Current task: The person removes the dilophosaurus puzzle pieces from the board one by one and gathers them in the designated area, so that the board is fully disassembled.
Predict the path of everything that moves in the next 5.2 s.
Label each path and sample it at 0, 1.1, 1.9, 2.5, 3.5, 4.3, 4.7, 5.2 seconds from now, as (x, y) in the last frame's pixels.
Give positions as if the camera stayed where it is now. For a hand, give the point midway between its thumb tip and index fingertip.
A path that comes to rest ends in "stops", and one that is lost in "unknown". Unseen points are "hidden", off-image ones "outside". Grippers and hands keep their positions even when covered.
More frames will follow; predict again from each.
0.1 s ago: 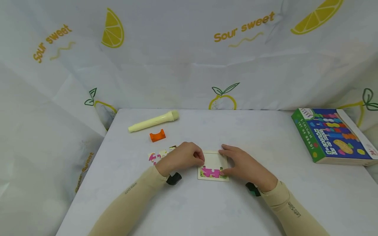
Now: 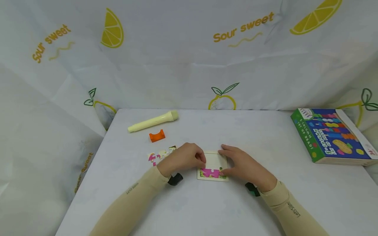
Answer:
pink and green corner puzzle piece: (204, 172) (206, 173) (206, 173) (206, 173) (198, 167) (161, 175) stops
left hand: (208, 167) (208, 173) (209, 172) (209, 170) (202, 163) (165, 170) (166, 171) (187, 167)

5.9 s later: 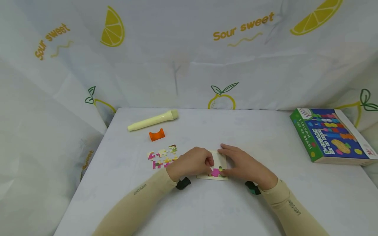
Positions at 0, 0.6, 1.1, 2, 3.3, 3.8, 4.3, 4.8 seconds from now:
pink edge puzzle piece: (215, 172) (215, 172) (215, 172) (215, 172) (180, 167) (173, 171) stops
left hand: (216, 172) (216, 174) (216, 174) (216, 172) (182, 165) (177, 169) (176, 168) (178, 166)

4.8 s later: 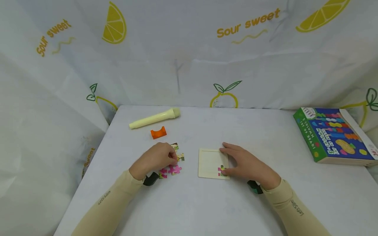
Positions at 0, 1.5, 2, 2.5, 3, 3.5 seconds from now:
green and pink corner puzzle piece: (223, 171) (223, 171) (222, 172) (223, 172) (222, 172) (213, 163)
left hand: (180, 164) (227, 172) (228, 171) (226, 168) (226, 167) (216, 157)

